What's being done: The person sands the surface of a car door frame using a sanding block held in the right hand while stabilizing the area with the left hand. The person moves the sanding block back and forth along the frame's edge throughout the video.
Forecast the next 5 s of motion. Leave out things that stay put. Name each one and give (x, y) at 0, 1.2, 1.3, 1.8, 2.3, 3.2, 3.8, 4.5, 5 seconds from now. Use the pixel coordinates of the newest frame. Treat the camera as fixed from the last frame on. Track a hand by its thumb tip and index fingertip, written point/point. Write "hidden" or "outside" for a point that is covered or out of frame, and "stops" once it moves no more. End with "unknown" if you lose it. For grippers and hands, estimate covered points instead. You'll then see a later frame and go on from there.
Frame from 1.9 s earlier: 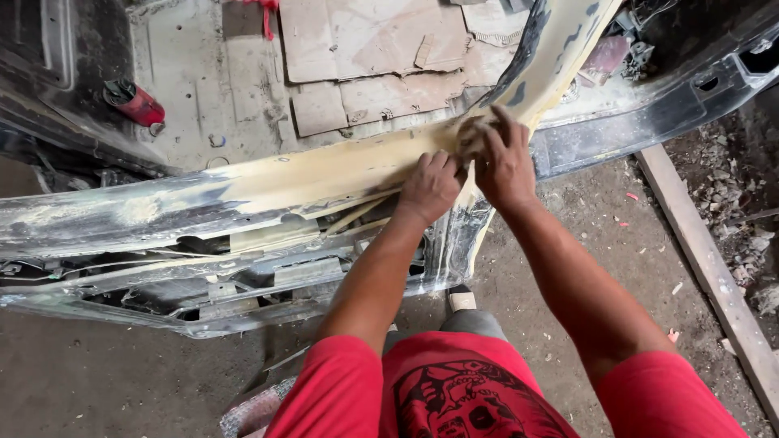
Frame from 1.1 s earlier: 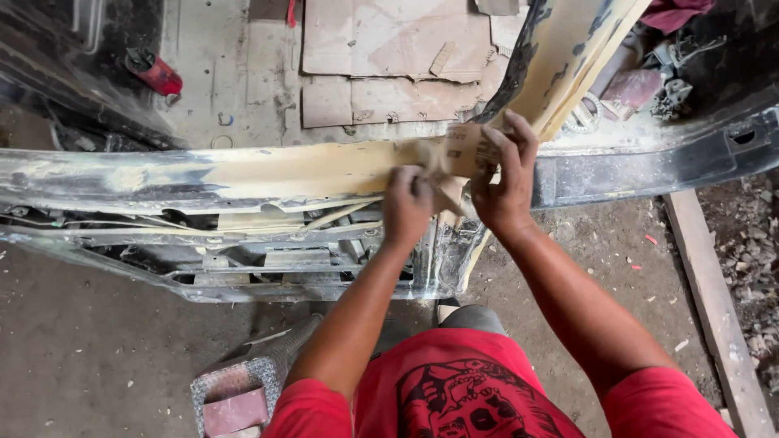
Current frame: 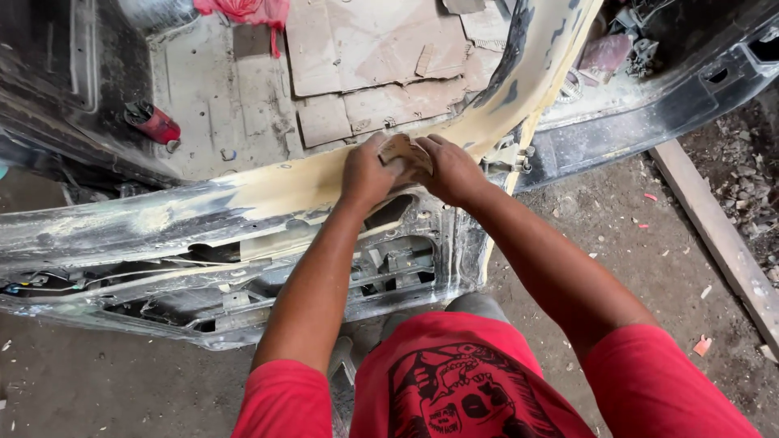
tan sandpaper disc: (404, 156) (405, 172) (384, 185) (400, 181) (433, 167) (444, 171) (402, 182) (439, 175) (420, 175)
left hand: (403, 163)/(386, 139) (405, 171)/(392, 170) (385, 188)/(371, 187) (399, 176)/(387, 182) (430, 165)/(415, 171) (435, 162)/(415, 170) (399, 183)/(384, 188) (430, 172)/(414, 175) (416, 169)/(398, 179)
right hand: (408, 177)/(411, 142) (467, 146)/(461, 130) (468, 145)/(461, 131) (466, 145)/(461, 134) stops

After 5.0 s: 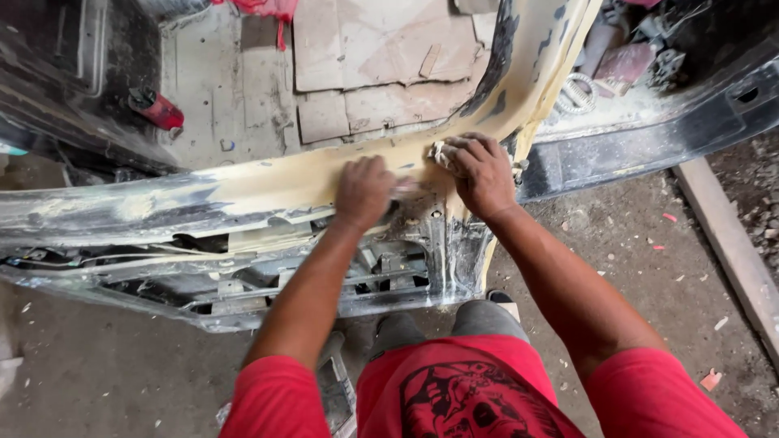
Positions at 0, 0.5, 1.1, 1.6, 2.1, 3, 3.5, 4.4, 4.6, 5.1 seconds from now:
tan sandpaper disc: (403, 186) (368, 193) (385, 189) (379, 190) (386, 191) (367, 201) (373, 188) (401, 188) (396, 184) (365, 194)
left hand: (398, 180)/(380, 188) (372, 193)/(356, 197) (380, 186)/(363, 195) (382, 190)/(365, 198) (384, 187)/(362, 198) (381, 191)/(359, 197) (376, 191)/(358, 194) (397, 181)/(382, 186) (400, 183)/(381, 188) (373, 188)/(355, 193)

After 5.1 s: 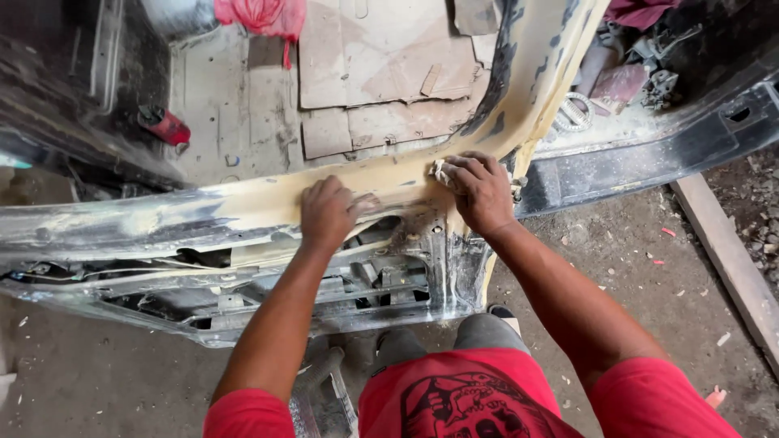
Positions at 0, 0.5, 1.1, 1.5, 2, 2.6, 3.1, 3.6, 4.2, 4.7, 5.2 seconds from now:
tan sandpaper disc: (364, 203) (377, 196) (412, 189) (425, 186) (395, 190) (376, 191) (418, 188) (414, 186) (364, 192) (384, 187) (419, 185)
left hand: (372, 197)/(354, 202) (385, 199)/(365, 199) (405, 187)/(393, 191) (415, 180)/(404, 189) (402, 191)/(379, 190) (384, 194)/(362, 195) (418, 191)/(394, 187) (411, 188)/(399, 189) (378, 200)/(357, 192) (395, 190)/(374, 188) (411, 181)/(396, 183)

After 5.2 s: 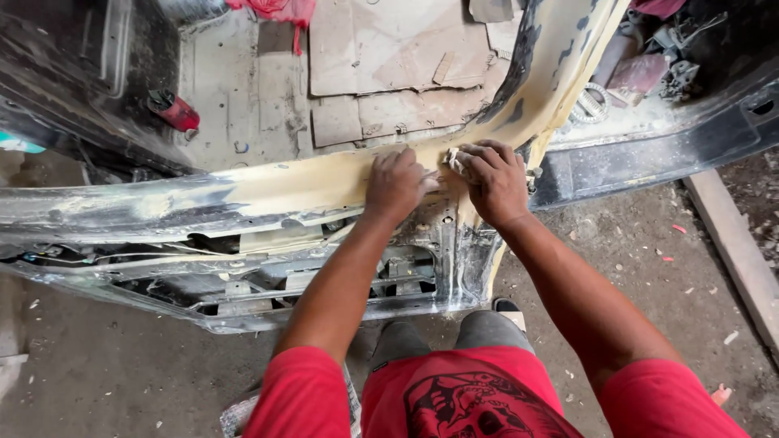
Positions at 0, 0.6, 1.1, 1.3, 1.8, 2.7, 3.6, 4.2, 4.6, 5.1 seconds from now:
tan sandpaper disc: (427, 181) (350, 197) (384, 190) (379, 183) (364, 188) (396, 189) (404, 189) (371, 191) (360, 189) (388, 193)
left hand: (419, 178)/(403, 180) (368, 196)/(344, 196) (389, 194)/(370, 194) (378, 183)/(366, 187) (375, 192)/(355, 187) (396, 187)/(382, 191) (399, 190)/(386, 190) (379, 196)/(360, 197) (370, 198)/(348, 191) (399, 197)/(372, 196)

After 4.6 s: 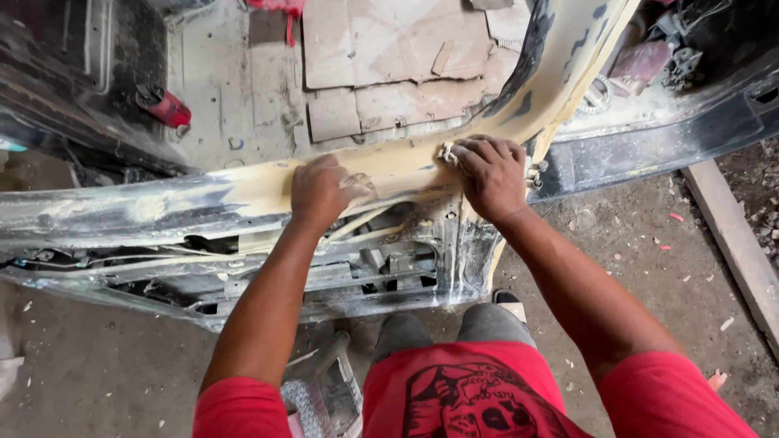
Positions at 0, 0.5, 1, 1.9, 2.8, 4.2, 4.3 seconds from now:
tan sandpaper disc: (358, 186) (386, 190) (409, 184) (385, 190) (361, 190) (422, 186) (398, 187)
left hand: (369, 195)/(345, 188) (397, 193)/(370, 193) (409, 185)/(391, 183) (388, 191)/(371, 192) (368, 199)/(346, 194) (421, 180)/(401, 183) (400, 189)/(380, 194)

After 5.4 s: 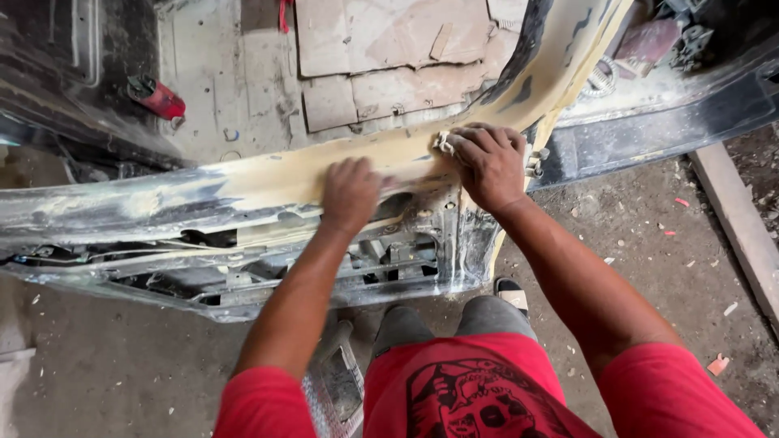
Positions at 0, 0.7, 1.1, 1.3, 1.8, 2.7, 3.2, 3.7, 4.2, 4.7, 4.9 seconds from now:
tan sandpaper disc: (386, 184) (401, 183) (407, 186) (392, 184) (412, 179) (271, 180) (234, 197) (222, 204) (214, 220) (226, 252) (240, 246)
crumpled whitish rag: (446, 141) (442, 144) (436, 149) (435, 145) (433, 151) (413, 178) (354, 190) (255, 176) (409, 145) (219, 192) (250, 194)
left hand: (392, 189)/(369, 193) (394, 180)/(378, 190) (401, 183)/(380, 191) (400, 186)/(382, 190) (416, 175)/(392, 182) (267, 169)/(269, 168) (228, 187)/(229, 182) (211, 195)/(216, 187) (204, 213)/(213, 208) (222, 247)/(220, 238) (240, 241)/(236, 230)
right hand: (452, 153)/(449, 141) (447, 161)/(444, 143) (447, 163)/(441, 145) (443, 162)/(437, 145) (440, 173)/(439, 141) (427, 186)/(419, 179) (367, 197)/(360, 201) (256, 209)/(246, 179) (410, 169)/(410, 148) (246, 211)/(225, 191) (277, 212)/(261, 200)

